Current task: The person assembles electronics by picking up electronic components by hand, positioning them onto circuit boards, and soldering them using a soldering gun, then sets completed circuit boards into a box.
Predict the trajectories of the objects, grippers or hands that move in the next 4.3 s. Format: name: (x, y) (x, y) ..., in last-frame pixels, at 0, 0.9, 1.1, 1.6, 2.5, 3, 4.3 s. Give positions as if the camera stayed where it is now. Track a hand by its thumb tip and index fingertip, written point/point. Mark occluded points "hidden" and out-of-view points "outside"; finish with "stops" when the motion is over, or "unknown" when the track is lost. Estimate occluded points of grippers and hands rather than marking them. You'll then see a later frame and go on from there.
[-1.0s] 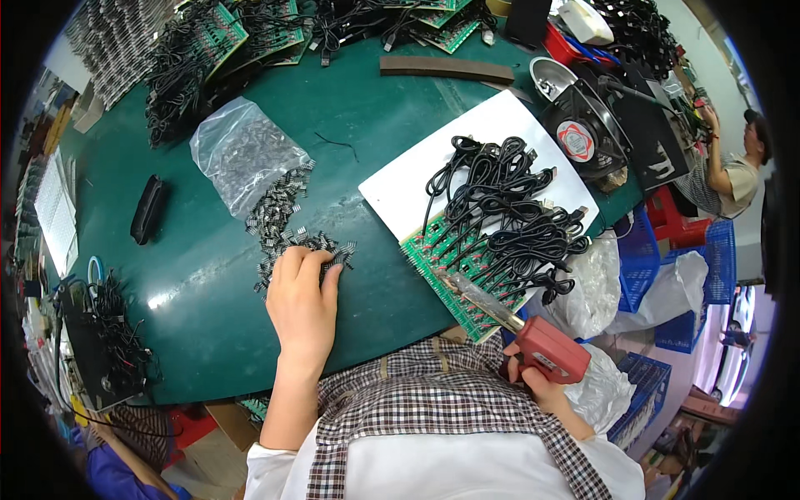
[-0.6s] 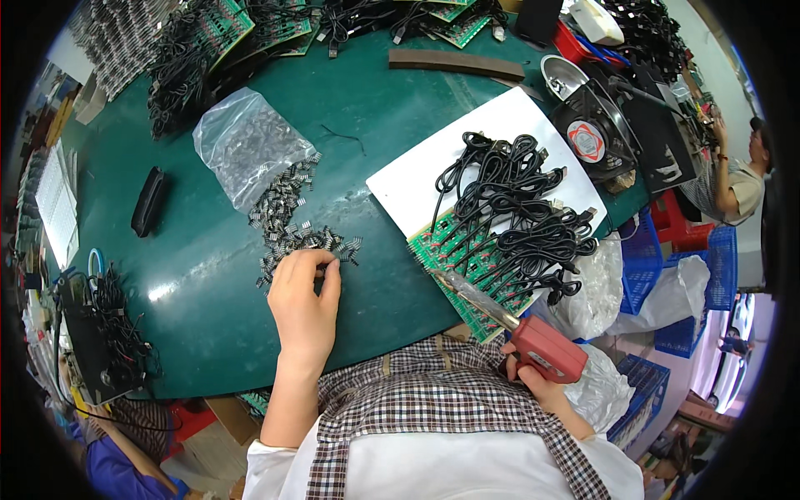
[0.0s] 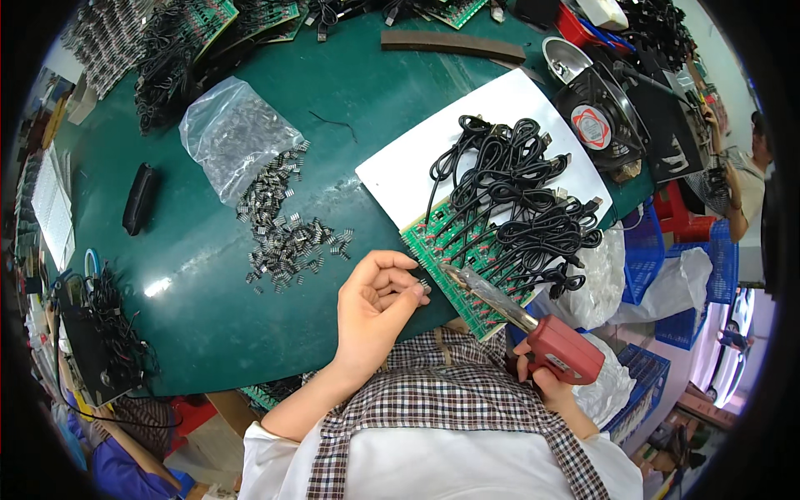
red soldering gun: (550, 340) (543, 342) (540, 342) (542, 349) (552, 348) (558, 346) (516, 332)
left hand: (420, 289)/(414, 267) (425, 280)/(409, 264) (425, 279)/(409, 265) (424, 280)/(408, 266) (339, 272)/(334, 245) (318, 259)/(314, 250) (384, 290)/(382, 271)
right hand: (534, 377)/(531, 322) (523, 379)/(520, 336) (517, 379)/(517, 336) (520, 382)/(517, 346) (532, 382)/(522, 358) (536, 382)/(537, 335) (510, 370)/(520, 320)

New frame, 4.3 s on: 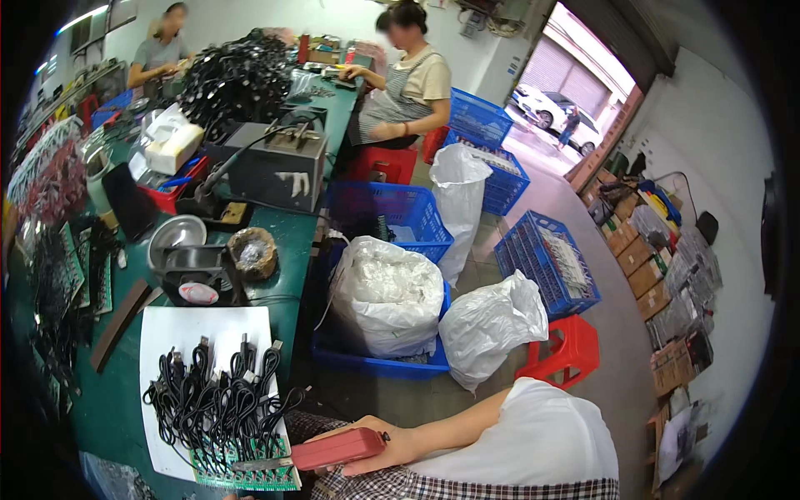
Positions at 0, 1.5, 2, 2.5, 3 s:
red soldering gun: (315, 455) (307, 457) (369, 425) (356, 430) (361, 426)
left hand: outside/(232, 496) (240, 494)/(218, 488) (256, 489)/(231, 486) (251, 486)/(222, 479) (253, 484)/(223, 477)
right hand: (346, 474)/(310, 445) (342, 476)/(313, 452) (389, 465)/(365, 445) (376, 464)/(351, 439) (382, 462)/(353, 435)

